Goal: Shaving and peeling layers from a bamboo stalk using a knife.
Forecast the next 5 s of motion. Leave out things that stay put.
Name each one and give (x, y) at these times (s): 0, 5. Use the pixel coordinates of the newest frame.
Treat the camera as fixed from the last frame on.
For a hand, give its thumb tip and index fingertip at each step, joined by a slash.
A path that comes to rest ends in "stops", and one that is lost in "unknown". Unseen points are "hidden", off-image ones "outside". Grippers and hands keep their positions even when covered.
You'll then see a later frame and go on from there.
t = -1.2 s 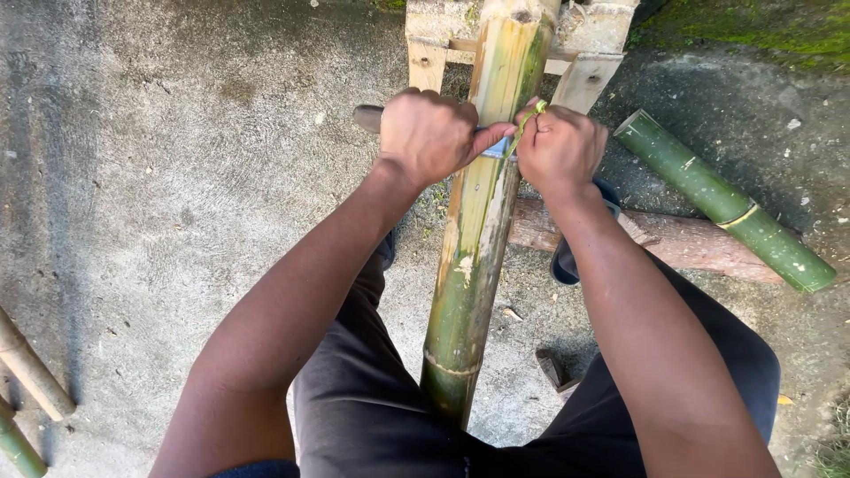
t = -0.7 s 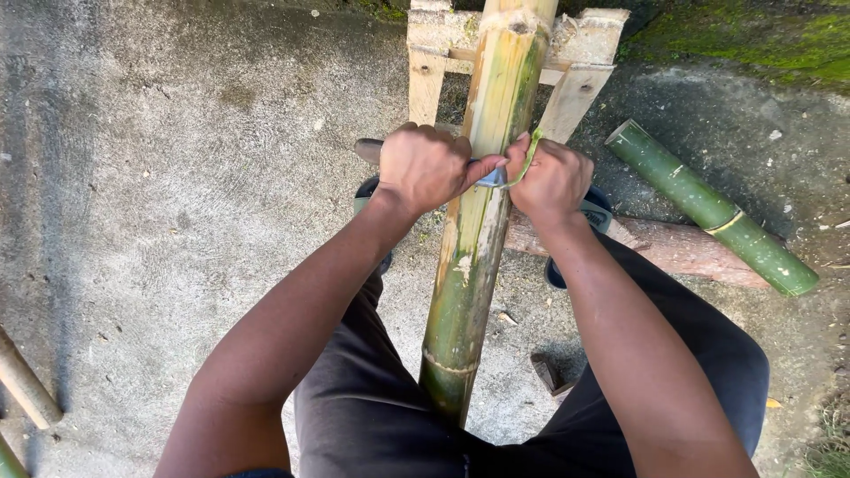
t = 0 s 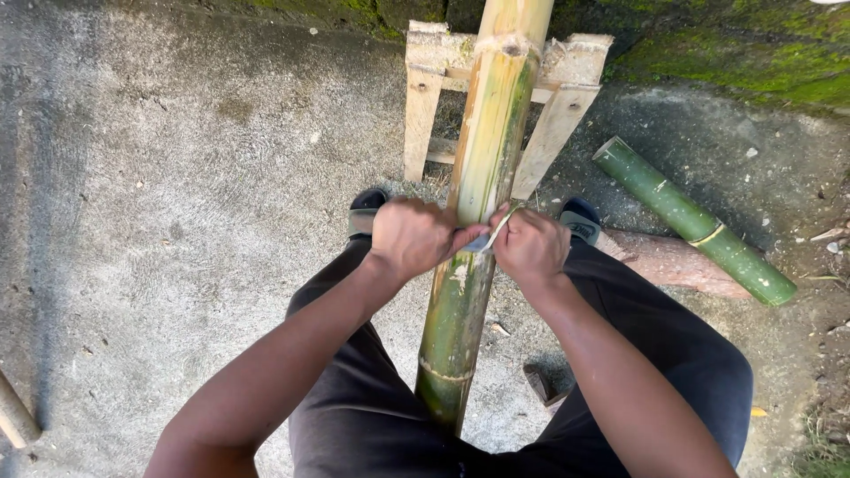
long knife with wooden handle: (473, 240) (497, 71)
left hand: (483, 232)/(436, 233) (512, 56)/(461, 65)
right hand: (498, 211)/(502, 227) (531, 45)/(532, 53)

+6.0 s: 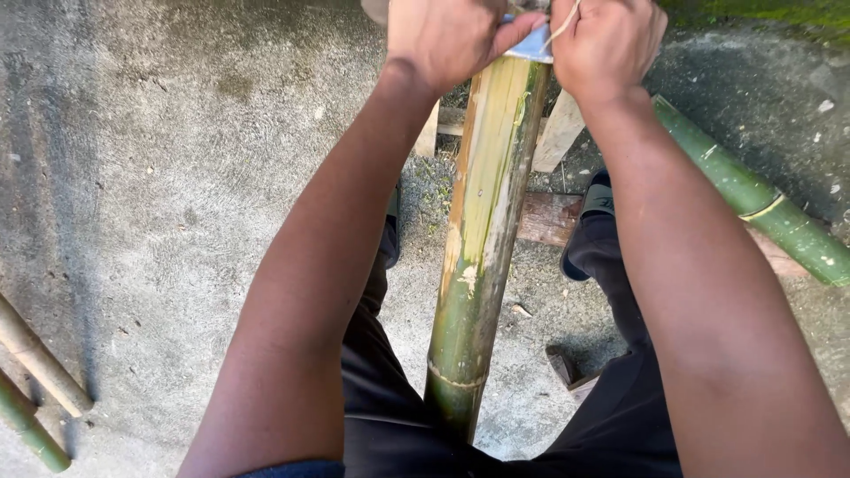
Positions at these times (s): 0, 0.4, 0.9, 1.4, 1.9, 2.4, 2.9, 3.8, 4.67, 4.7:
long knife with wooden handle: (523, 40) (523, 41) (524, 46) (511, 99) (521, 55) (513, 114) (506, 148) (504, 253) (485, 321) (489, 303)
left hand: (540, 22)/(482, 30) (540, 21)/(474, 31) (540, 29)/(478, 32) (527, 85)/(468, 90) (537, 36)/(479, 42) (528, 105)/(469, 109) (518, 144)/(462, 148) (507, 241)/(466, 231) (479, 300)/(429, 316) (483, 282)/(433, 297)
right hand: (570, 2)/(577, 11) outside/(566, 18) outside/(567, 27) (551, 51)/(556, 87) (566, 10)/(566, 33) (556, 67)/(559, 104) (546, 108)/(554, 139) (541, 215)/(555, 238) (538, 284)/(562, 315) (541, 263)/(565, 294)

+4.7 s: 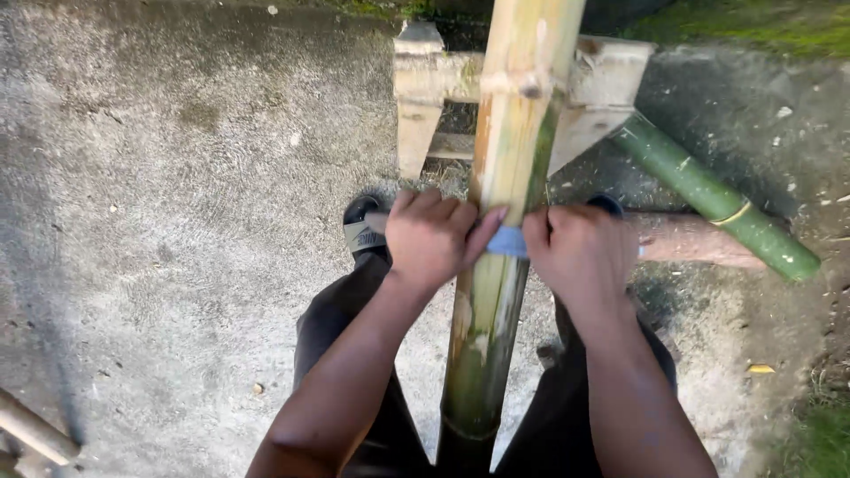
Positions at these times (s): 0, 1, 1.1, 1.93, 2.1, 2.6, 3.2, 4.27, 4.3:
long knife with wooden handle: (502, 239) (515, 141) (516, 138) (511, 135) (510, 139) (500, 168) (493, 194) (499, 152) (499, 152)
left hand: (502, 215)/(464, 232) (520, 140)/(476, 132) (521, 137)/(474, 133) (514, 136)/(472, 128) (512, 139)/(473, 130) (504, 171)/(466, 162) (502, 184)/(458, 193) (492, 122)/(471, 146) (492, 123)/(471, 147)
right hand: (536, 211)/(551, 237) (543, 120)/(547, 133) (544, 118)/(550, 133) (541, 116)/(545, 126) (540, 119)/(542, 128) (530, 151)/(536, 162) (520, 174)/(531, 190) (527, 129)/(534, 142) (527, 130)/(534, 142)

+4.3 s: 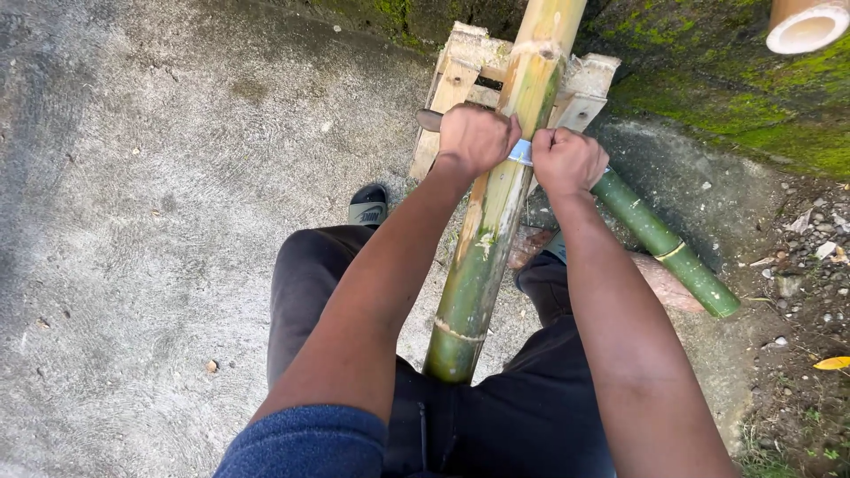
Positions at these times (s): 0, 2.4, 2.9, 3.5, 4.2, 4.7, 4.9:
long knife with wooden handle: (518, 150) (451, 172) (595, 237) (626, 288) (563, 266) (563, 268) (570, 259)
thick partly peeled bamboo stalk: (503, 183) (503, 183) (503, 183) (512, 213) (489, 191) (503, 190) (496, 186)
left hand: (515, 119)/(489, 142) (461, 220)/(446, 216) (595, 294)/(565, 275) (550, 243)/(504, 172) (527, 206)/(471, 138) (538, 213)/(484, 144) (541, 192)/(476, 133)

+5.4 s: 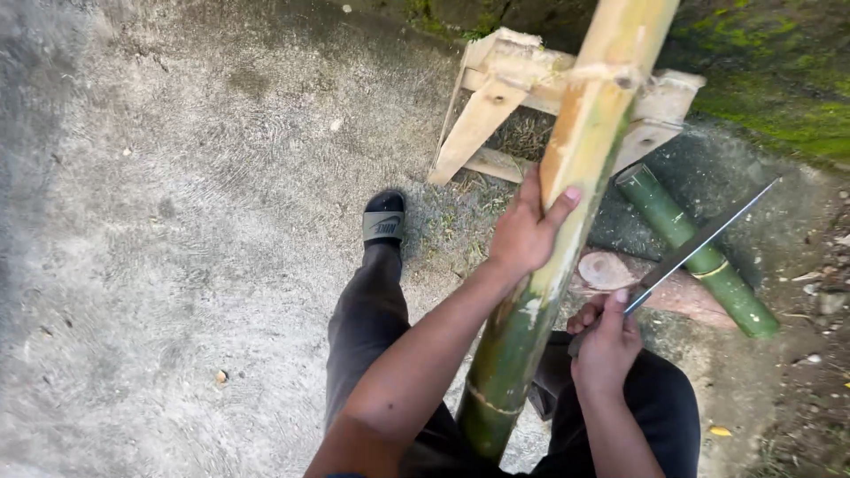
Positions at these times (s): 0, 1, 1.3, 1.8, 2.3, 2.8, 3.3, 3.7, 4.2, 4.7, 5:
long knife with wooden handle: (675, 263) (740, 69) (745, 86) (727, 100) (719, 97) (707, 100) (690, 89) (603, 137) stops
thick partly peeled bamboo stalk: (560, 219) (568, 173) (626, 161) (601, 189) (608, 193) (540, 203) (552, 210) (566, 206) (535, 186) (525, 166) (524, 169)
left hand: (573, 188)/(529, 167) (516, 171)/(511, 188) (616, 183)/(599, 102) (610, 233)/(591, 187) (615, 199)/(574, 173) (523, 98)/(489, 110) (536, 145)/(504, 142) (565, 244)/(523, 200) (563, 238)/(514, 196) (563, 232)/(520, 194) (562, 231)/(521, 196)
right hand: (619, 291)/(599, 301) (677, 163)/(670, 172) (685, 161)/(677, 173) (681, 160)/(672, 176) (674, 158)/(664, 174) (663, 158)/(653, 176) (661, 157)/(644, 158) (631, 175)/(642, 187) (617, 157)/(675, 157) (618, 152)/(683, 163) (618, 152)/(687, 167)

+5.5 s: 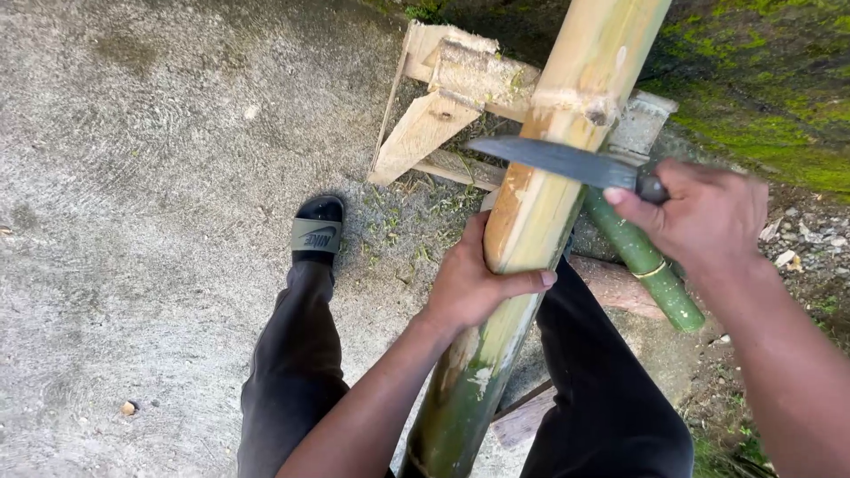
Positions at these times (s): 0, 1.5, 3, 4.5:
long knife with wooden handle: (592, 169) (572, 164) (566, 134) (554, 164)
right hand: (612, 194)/(677, 214) (593, 195)/(659, 210) (571, 179)/(655, 183) (581, 189)/(670, 199)

